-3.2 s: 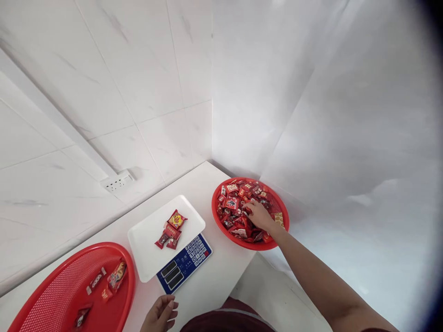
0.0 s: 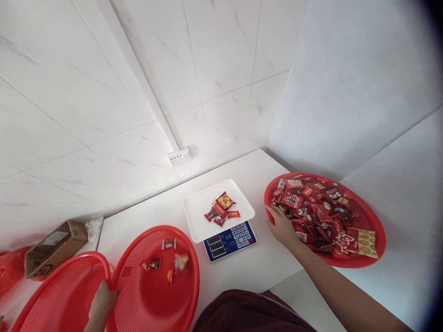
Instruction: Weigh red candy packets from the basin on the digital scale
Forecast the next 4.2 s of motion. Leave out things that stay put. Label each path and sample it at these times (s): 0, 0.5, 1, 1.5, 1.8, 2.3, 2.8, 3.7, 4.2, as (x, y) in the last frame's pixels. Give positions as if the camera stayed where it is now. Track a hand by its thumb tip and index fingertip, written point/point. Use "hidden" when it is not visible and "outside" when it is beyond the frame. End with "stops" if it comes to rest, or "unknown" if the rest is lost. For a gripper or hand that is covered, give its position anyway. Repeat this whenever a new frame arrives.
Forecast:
red plastic mesh basket: (155, 281) (47, 327) stops
red plastic mesh basket: (64, 295) (126, 240) (151, 259) stops
small orange-red candy packet: (234, 214) (234, 214) (234, 214) (234, 214) (234, 214) (232, 214) (209, 246) (178, 250) (178, 250)
long red candy packet: (220, 210) (220, 210) (220, 210) (219, 211) (202, 224) (183, 228) (161, 233) stops
small dark red candy packet: (219, 220) (219, 220) (219, 220) (219, 220) (219, 220) (219, 220) (219, 220) (221, 215) (209, 228)
left hand: (116, 285)/(111, 283) (99, 292)/(121, 274) (98, 281)/(117, 261) (192, 234)/(192, 224) (209, 228)/(208, 224) (172, 242)/(172, 240) (203, 240)/(204, 239) (201, 237)/(202, 234) (203, 233)/(202, 229)
right hand: (269, 217)/(265, 206) (269, 217)/(265, 206) (269, 216)/(265, 206) (224, 215)/(227, 216) (218, 230)/(217, 233) (237, 215)/(233, 213) (209, 240)/(206, 239) (219, 225)/(218, 216) (205, 230)/(204, 230)

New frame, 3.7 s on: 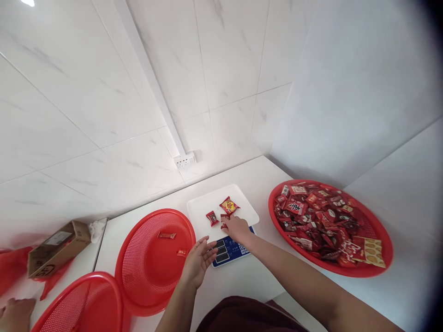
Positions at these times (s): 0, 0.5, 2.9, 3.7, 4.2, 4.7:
red plastic mesh basket: (155, 261) (155, 261) (155, 261) (155, 258) (151, 245) (154, 251)
small dark red candy packet: (225, 219) (214, 231) (185, 243) stops
red and yellow snack packet: (229, 206) (229, 206) (248, 218) (203, 257) (168, 234) (168, 234)
left hand: (206, 240)/(207, 238) (208, 236)/(207, 232) (188, 268)/(185, 252) (185, 283)/(187, 264) (180, 277)/(182, 261) (192, 265)/(182, 243)
right hand: (223, 229)/(223, 220) (210, 233)/(209, 234) (253, 209)/(250, 215) (196, 257)/(199, 254) (234, 247)/(235, 228) (300, 240)/(306, 222)

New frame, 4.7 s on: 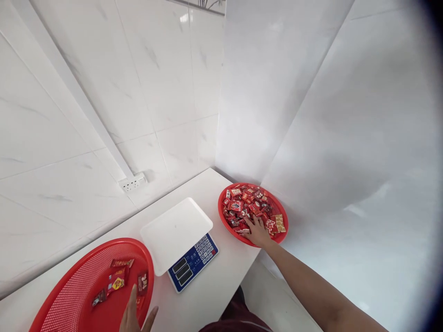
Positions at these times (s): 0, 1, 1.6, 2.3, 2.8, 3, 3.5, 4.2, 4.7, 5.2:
white and red patterned packet: hidden hidden (203, 243) (202, 277) (184, 301) (171, 315) (158, 316) (171, 295) (194, 311) (184, 319)
small bright red candy packet: hidden hidden (216, 259) (217, 278) (203, 258) (194, 238) (188, 220) stops
dark red candy with white print: hidden hidden hidden (223, 284) (222, 272) (207, 251) (201, 286) (196, 264) (195, 290) (193, 299)
left hand: (152, 304)/(137, 282) (204, 255)/(203, 249) (204, 237)/(207, 237) (214, 271)/(213, 272) (188, 291)/(189, 297) (176, 305)/(175, 307) (161, 308)/(149, 299) (176, 290)/(169, 276) (195, 288)/(200, 291) (181, 296)/(188, 301)
right hand: (244, 233)/(245, 217) (264, 199)/(262, 201) (208, 234)/(210, 241) (205, 258)/(208, 266) (202, 258)/(211, 264) (196, 237)/(197, 245) (188, 275)/(189, 276) (192, 264)/(194, 260) (195, 287)/(197, 290) (187, 302)/(192, 309)

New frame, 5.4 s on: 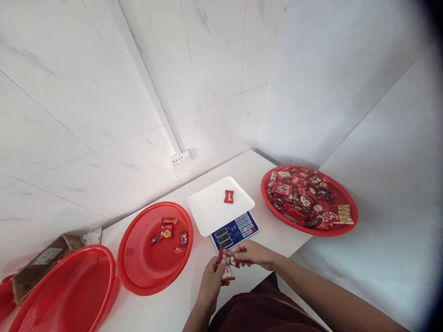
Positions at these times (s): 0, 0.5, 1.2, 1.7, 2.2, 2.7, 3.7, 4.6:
white and red patterned packet: (228, 270) (218, 269) (231, 263) (236, 255) (246, 250) (245, 243) (249, 244) (212, 224)
dark red candy with white print: (227, 255) (215, 199) stops
large red packet with white label: hidden hidden hidden hidden hidden hidden (255, 232) (218, 215)
left hand: (226, 257)/(228, 264) (224, 267)/(211, 251) (237, 259)/(237, 258) (243, 248)/(238, 249) (253, 243)/(247, 244) (252, 237)/(245, 239) (249, 233)/(250, 231) (218, 215)/(211, 213)
right hand: (233, 255)/(235, 261) (219, 239)/(220, 243) (240, 245)/(239, 249) (327, 211)/(330, 207) (303, 205)/(305, 195) (308, 192)/(304, 196) (265, 222)/(262, 223) (260, 239)/(255, 236)

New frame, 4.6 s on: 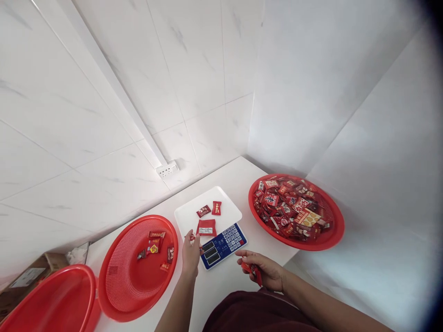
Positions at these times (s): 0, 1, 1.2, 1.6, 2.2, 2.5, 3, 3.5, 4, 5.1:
white and red patterned packet: (194, 242) (215, 281) (211, 281) (210, 281) (223, 276) (224, 279) (221, 279) (224, 276) (226, 273) (222, 271)
small orange-red candy packet: (247, 267) (228, 269) (226, 252) (207, 209) stops
small red candy packet: (258, 276) (239, 279) (235, 257) (230, 254) (241, 277) (244, 279) (244, 282) hidden hidden hidden
left hand: (200, 232)/(194, 229) (218, 274)/(214, 260) (214, 273)/(213, 263) (213, 274)/(209, 262) (223, 275)/(223, 278) (222, 275)/(223, 282) (224, 274)/(227, 281) (220, 265)/(221, 278) (225, 269)/(225, 277) (221, 269)/(216, 265)
right hand: (241, 259)/(238, 253) (226, 270)/(222, 257) (223, 246)/(222, 238) (220, 241)/(220, 238) (221, 268)/(226, 270) (223, 271)/(227, 273) (221, 272)/(225, 275) (220, 267)/(227, 272) (224, 271)/(230, 271) (224, 264)/(227, 272)

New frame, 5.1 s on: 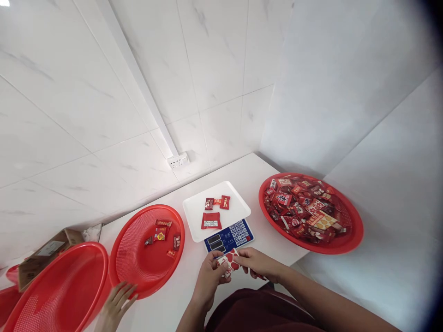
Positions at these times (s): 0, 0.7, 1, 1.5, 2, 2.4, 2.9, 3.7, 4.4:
white and red patterned packet: (229, 262) (235, 265) (234, 264) (233, 269) (232, 271) (233, 273) (230, 274) (212, 251) (210, 266)
small red candy packet: hidden hidden hidden hidden hidden hidden hidden (239, 245) (223, 209)
left hand: (229, 260)/(223, 256) (230, 261)/(230, 266) (228, 258)/(231, 264) (229, 259)/(230, 267) (228, 259)/(226, 267) (230, 262)/(230, 267) (231, 261)/(227, 269) (208, 247)/(207, 242) (208, 271)/(204, 260)
right hand: (232, 256)/(234, 264) (235, 263)/(239, 268) (233, 261)/(239, 266) (232, 262)/(238, 269) (230, 265)/(237, 270) (233, 271)/(239, 274) (235, 268)/(236, 269) (241, 237)/(238, 228) (238, 238)/(236, 236)

